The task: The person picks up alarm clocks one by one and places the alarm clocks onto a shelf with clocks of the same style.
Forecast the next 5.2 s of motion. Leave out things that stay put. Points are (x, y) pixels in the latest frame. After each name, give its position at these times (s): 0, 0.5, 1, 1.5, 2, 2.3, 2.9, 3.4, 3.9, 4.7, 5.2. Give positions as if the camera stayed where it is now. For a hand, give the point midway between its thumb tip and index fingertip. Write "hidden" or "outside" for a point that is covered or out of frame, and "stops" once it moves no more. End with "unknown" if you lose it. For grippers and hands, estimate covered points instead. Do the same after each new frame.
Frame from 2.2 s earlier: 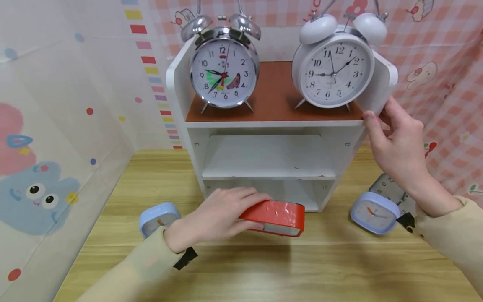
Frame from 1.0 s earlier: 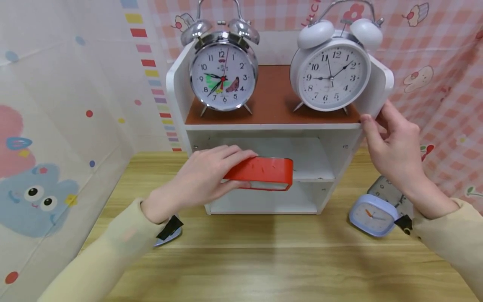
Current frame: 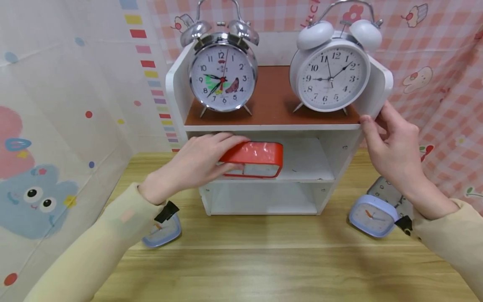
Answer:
red rectangular alarm clock: (247, 159) (246, 156) (243, 154) (244, 154) (240, 153) (236, 153) (233, 154) stops
left hand: (244, 155) (246, 153) (246, 148) (251, 155) (245, 145) (241, 142) (236, 142) (235, 143) (235, 145) (232, 172) (179, 125)
right hand: (354, 107) (355, 107) (355, 107) (355, 107) (355, 107) (355, 107) (355, 108) (354, 109) (355, 109) (358, 107) (383, 120)

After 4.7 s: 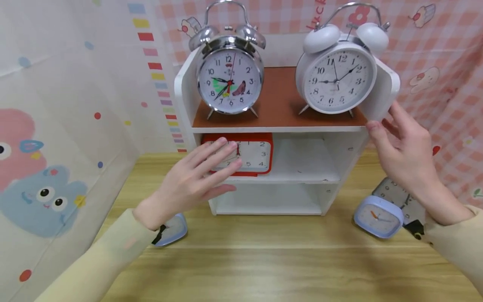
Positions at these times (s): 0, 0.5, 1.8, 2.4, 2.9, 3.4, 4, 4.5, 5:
gray rectangular alarm clock: (406, 204) (406, 204) (406, 204) (406, 204) (406, 204) (401, 203) (397, 200) (395, 199) (392, 197)
left hand: (238, 173) (187, 127) (184, 84) stops
right hand: (364, 109) (389, 122) (406, 176) (407, 187) (402, 188) stops

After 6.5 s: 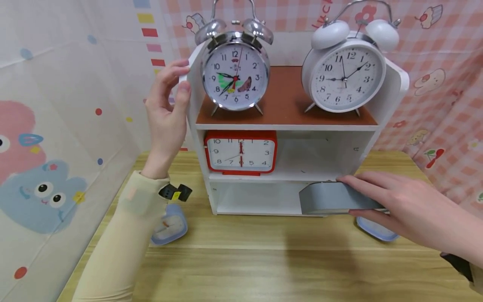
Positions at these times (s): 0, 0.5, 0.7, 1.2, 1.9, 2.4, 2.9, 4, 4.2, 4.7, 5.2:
gray rectangular alarm clock: (343, 198) (327, 188) (320, 184) (306, 176) (303, 171) (302, 169) (302, 165) (307, 161) (308, 161) (311, 160) (312, 160)
right hand: (340, 195) (324, 187) (318, 183) (304, 175) (301, 169) (296, 167) (294, 161) (296, 160) (297, 160) (302, 159) (303, 159)

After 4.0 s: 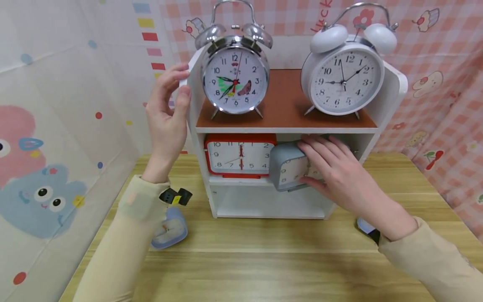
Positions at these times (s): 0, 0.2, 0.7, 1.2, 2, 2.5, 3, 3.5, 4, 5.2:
gray rectangular alarm clock: (307, 164) (308, 163) (312, 162) (312, 162) (315, 159) (317, 157) stops
right hand: (296, 162) (297, 163) (302, 161) (303, 161) (305, 157) (304, 153) (304, 151) (304, 151) (301, 152) (344, 186)

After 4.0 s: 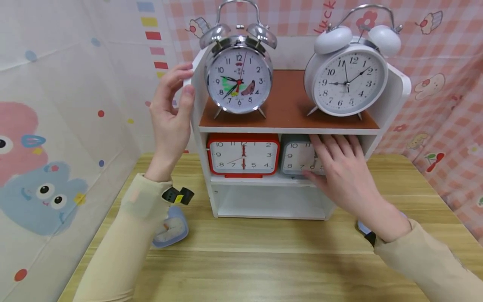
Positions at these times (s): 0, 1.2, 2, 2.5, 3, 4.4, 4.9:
small light blue alarm clock: (380, 225) (380, 225) (380, 225) (380, 225) (380, 225) (377, 223) (356, 223)
right hand: (303, 152) (346, 187) (366, 197) (370, 206) (370, 209) (368, 216) (349, 219)

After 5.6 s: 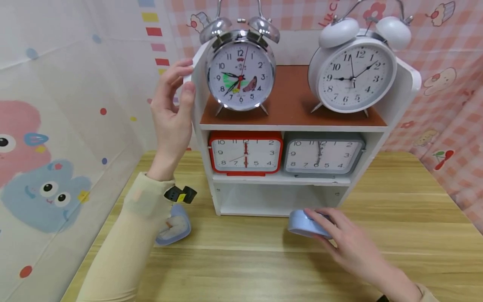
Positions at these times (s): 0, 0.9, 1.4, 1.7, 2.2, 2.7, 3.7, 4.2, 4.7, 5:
small light blue alarm clock: (312, 223) (269, 213) (251, 204) (249, 202) (245, 198) stops
left hand: (193, 82) (193, 82) (193, 82) (193, 82) (194, 81) (193, 82) (194, 82) (193, 82) (189, 78) (179, 95)
right hand: (305, 220) (263, 211) (247, 202) (243, 198) (241, 192) (240, 191) (241, 191) (240, 195) (237, 207) (240, 217)

